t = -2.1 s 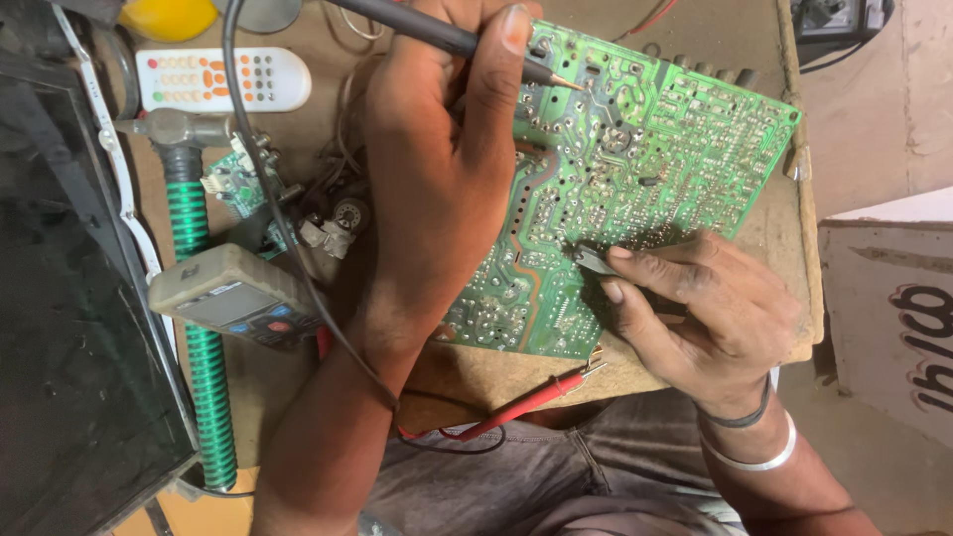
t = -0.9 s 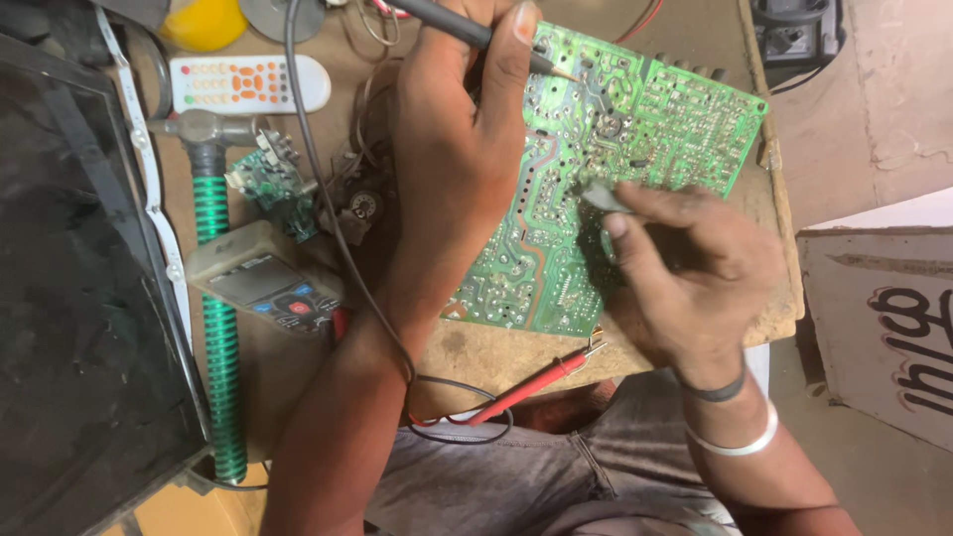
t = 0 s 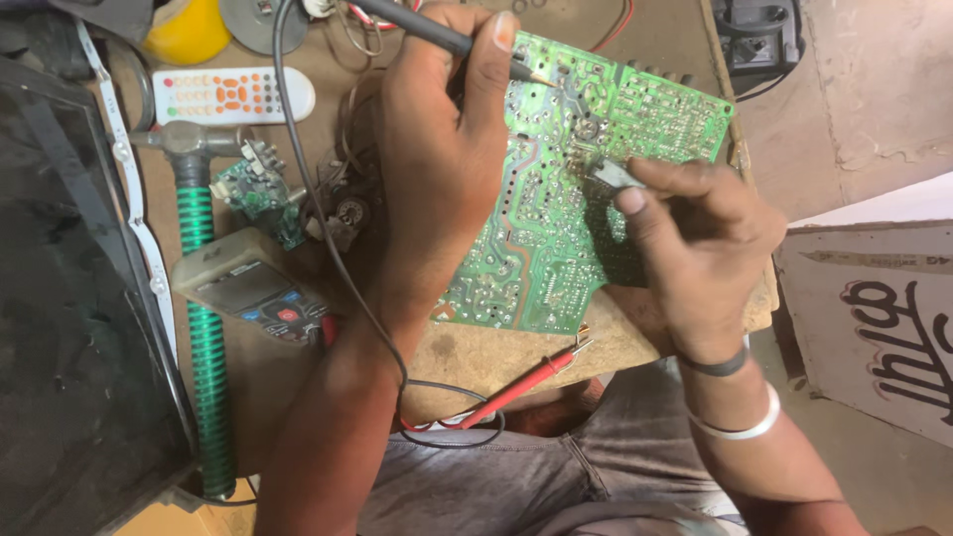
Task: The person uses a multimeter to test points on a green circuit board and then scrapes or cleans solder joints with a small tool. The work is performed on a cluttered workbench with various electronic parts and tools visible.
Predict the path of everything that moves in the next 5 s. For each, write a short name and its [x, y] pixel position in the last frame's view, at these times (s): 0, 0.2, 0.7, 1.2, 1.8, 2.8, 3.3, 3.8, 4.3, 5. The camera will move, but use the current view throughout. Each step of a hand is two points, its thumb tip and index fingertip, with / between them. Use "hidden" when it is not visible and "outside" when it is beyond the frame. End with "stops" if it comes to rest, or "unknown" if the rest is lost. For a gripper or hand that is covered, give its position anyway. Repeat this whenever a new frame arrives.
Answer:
small grey cleaning brush: [615, 176] [738, 153] [649, 105] [594, 147] [587, 159] [584, 149] [584, 153] [586, 151] stops
left hand: [506, 27]/[502, 64] [509, 33]/[506, 60] [507, 37]/[508, 48] [511, 41]/[513, 47] [515, 39]/[516, 45] [511, 39]/[510, 44] [508, 37]/[510, 57] [506, 38]/[511, 65] stops
right hand: [634, 191]/[645, 174] [751, 182]/[760, 157] [669, 107]/[676, 93] [611, 162]/[620, 132] [607, 167]/[612, 144] [599, 165]/[609, 145] [598, 166]/[609, 148] [601, 163]/[609, 143] [609, 159]/[615, 143] [602, 156]/[609, 132]

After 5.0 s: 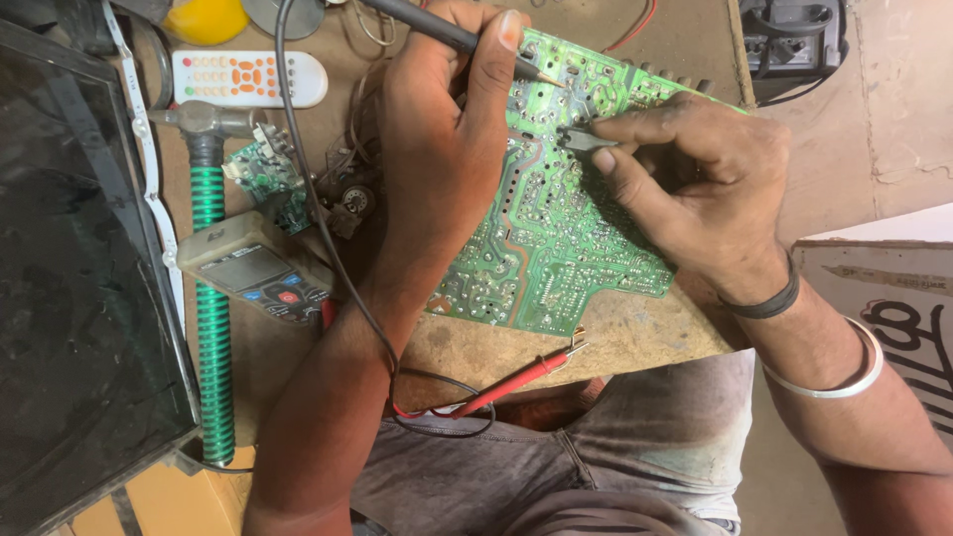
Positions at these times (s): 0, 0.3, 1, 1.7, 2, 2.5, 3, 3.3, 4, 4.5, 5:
small grey cleaning brush: [588, 141] [587, 142] [587, 147] [587, 149] [598, 135] [610, 126] [567, 173] [578, 142] [583, 134] [635, 97] [642, 94]
left hand: [508, 24]/[510, 61] [515, 25]/[514, 57] [508, 33]/[514, 41] [514, 26]/[519, 50] [517, 29]/[516, 61] [515, 25]/[514, 57] [512, 26]/[513, 50] [507, 25]/[508, 61] [508, 30]/[509, 60] [512, 26]/[509, 65] [515, 37]/[513, 52]
right hand: [600, 154]/[608, 130] [601, 155]/[611, 134] [598, 156]/[609, 138] [602, 159]/[610, 137] [608, 154]/[621, 129] [632, 134]/[642, 116] [584, 178]/[592, 153] [585, 166]/[599, 129] [593, 153]/[604, 119] [654, 123]/[667, 80] [654, 120]/[675, 81]

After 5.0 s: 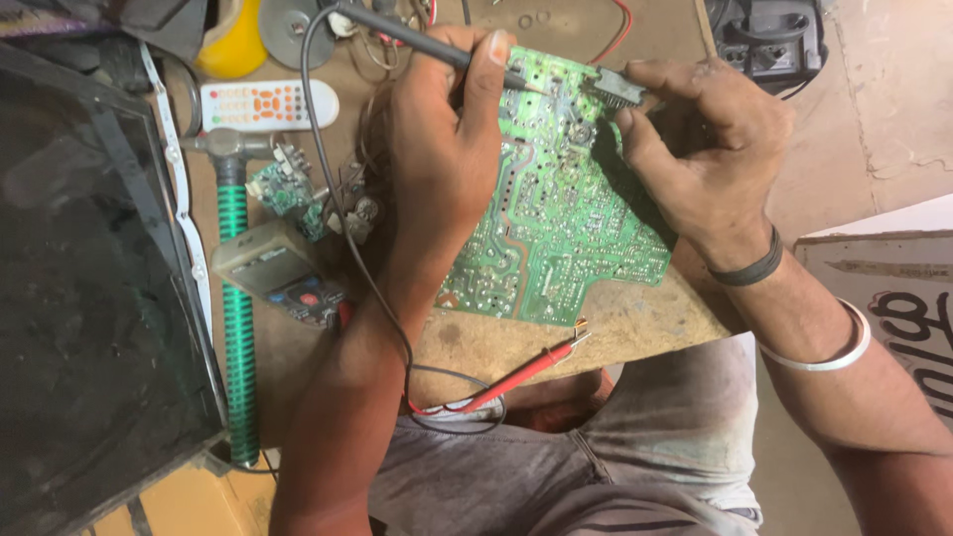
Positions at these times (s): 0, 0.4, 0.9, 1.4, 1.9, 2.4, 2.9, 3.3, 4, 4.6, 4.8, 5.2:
black soldering iron: [435, 48] [432, 46] [431, 43] [454, 37] [462, 42] [465, 35] [463, 30] [464, 38] stops
small grey cleaning brush: [618, 89] [588, 128] [610, 97] [598, 181] [605, 187] [599, 188] [584, 195] [587, 202] [584, 203] stops
left hand: [498, 42]/[499, 57] [493, 44]/[492, 54] [495, 47]/[502, 52] [517, 35]/[516, 42] [524, 45]/[525, 47] [523, 39]/[520, 37] [524, 29]/[519, 39] [526, 38]/[523, 42] [521, 47]/[524, 55] [523, 44]/[524, 44] stops
right hand: [631, 112]/[646, 75] [598, 151]/[611, 119] [622, 120]/[634, 94] [620, 203]/[604, 194] [636, 219]/[621, 205] [627, 224]/[611, 206] [611, 223]/[593, 206] stops

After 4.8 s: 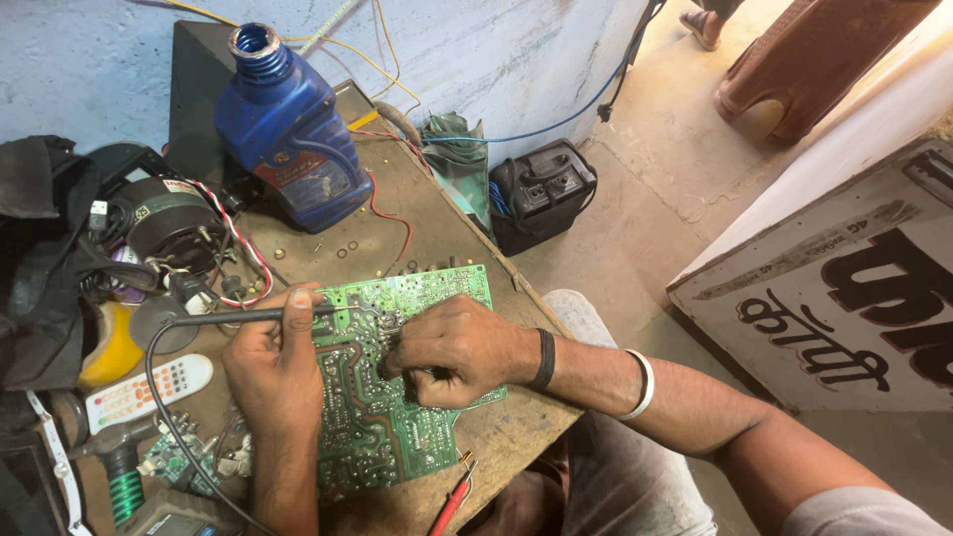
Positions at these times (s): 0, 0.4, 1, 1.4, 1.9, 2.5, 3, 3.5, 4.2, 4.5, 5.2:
black soldering iron: [262, 314] [263, 314] [271, 332] [265, 317] [264, 319] [265, 324] [249, 333] [257, 319] [270, 316] [274, 317] [264, 317]
small grey cleaning brush: [387, 366] [387, 365] [400, 381] [393, 367] [392, 362] [396, 301] [378, 317] [383, 294] [376, 307] [372, 310] [364, 310]
left hand: [301, 294]/[312, 290] [300, 294]/[313, 292] [311, 309]/[322, 301] [308, 299]/[318, 295] [303, 301]/[315, 296] [305, 305]/[310, 318] [289, 302]/[300, 296] [291, 298]/[302, 296] [293, 300]/[318, 325] [292, 301]/[312, 319] [286, 301]/[315, 313]
right hand: [425, 371]/[398, 370] [425, 370]/[397, 371] [432, 385]/[410, 386] [431, 375]/[404, 374] [430, 370]/[405, 371] [411, 314]/[396, 288] [393, 328]/[378, 299] [396, 302]/[388, 282] [390, 324]/[379, 294] [390, 324]/[379, 296] [386, 320]/[372, 301]

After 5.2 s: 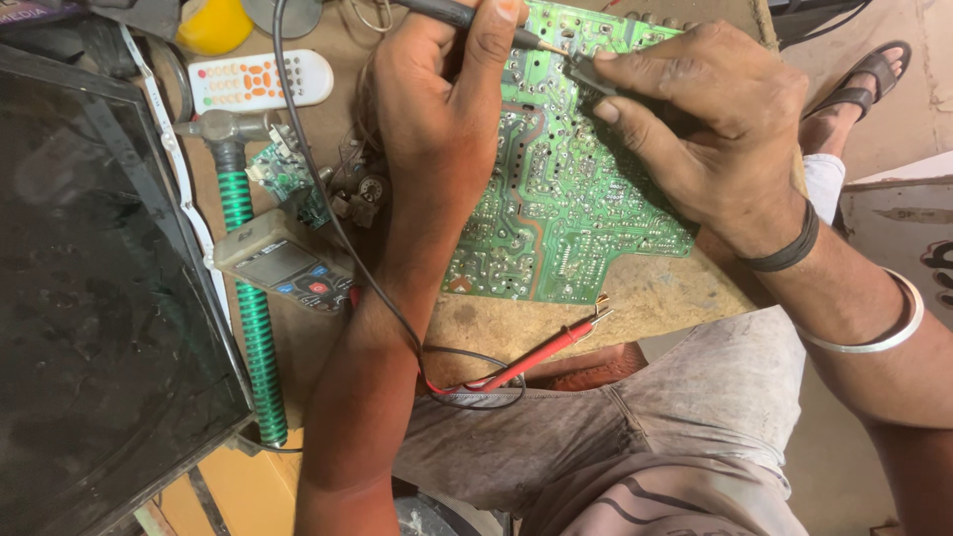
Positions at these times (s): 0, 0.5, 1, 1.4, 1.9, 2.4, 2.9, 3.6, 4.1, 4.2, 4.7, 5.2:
black soldering iron: [451, 12] [449, 12] [453, 12] [453, 12] [455, 15] [453, 15] [459, 17] [462, 21] [462, 22] [463, 23] [525, 44] [529, 42]
small grey cleaning brush: [594, 77] [599, 63] [597, 65] [604, 73] [635, 68] [636, 71] [638, 83] [633, 87] [630, 89] [633, 89] [626, 93] [620, 93]
left hand: outside/[516, 45] [504, 1]/[513, 53] [504, 4]/[517, 49] [505, 3]/[521, 42] outside/[518, 45] outside/[517, 48] [510, 5]/[496, 75] [510, 1]/[495, 83] [509, 6]/[498, 75] [510, 5]/[495, 83] [510, 12]/[477, 91] [505, 9]/[476, 79]
right hand: [614, 110]/[617, 70] [613, 103]/[624, 50] [608, 106]/[620, 53] [632, 96]/[634, 60] [662, 76]/[670, 61] [646, 81]/[657, 54] [637, 95]/[651, 76] [627, 101]/[645, 77] [624, 105]/[644, 80] [625, 99]/[644, 78] [628, 108]/[643, 87] [622, 114]/[634, 85]

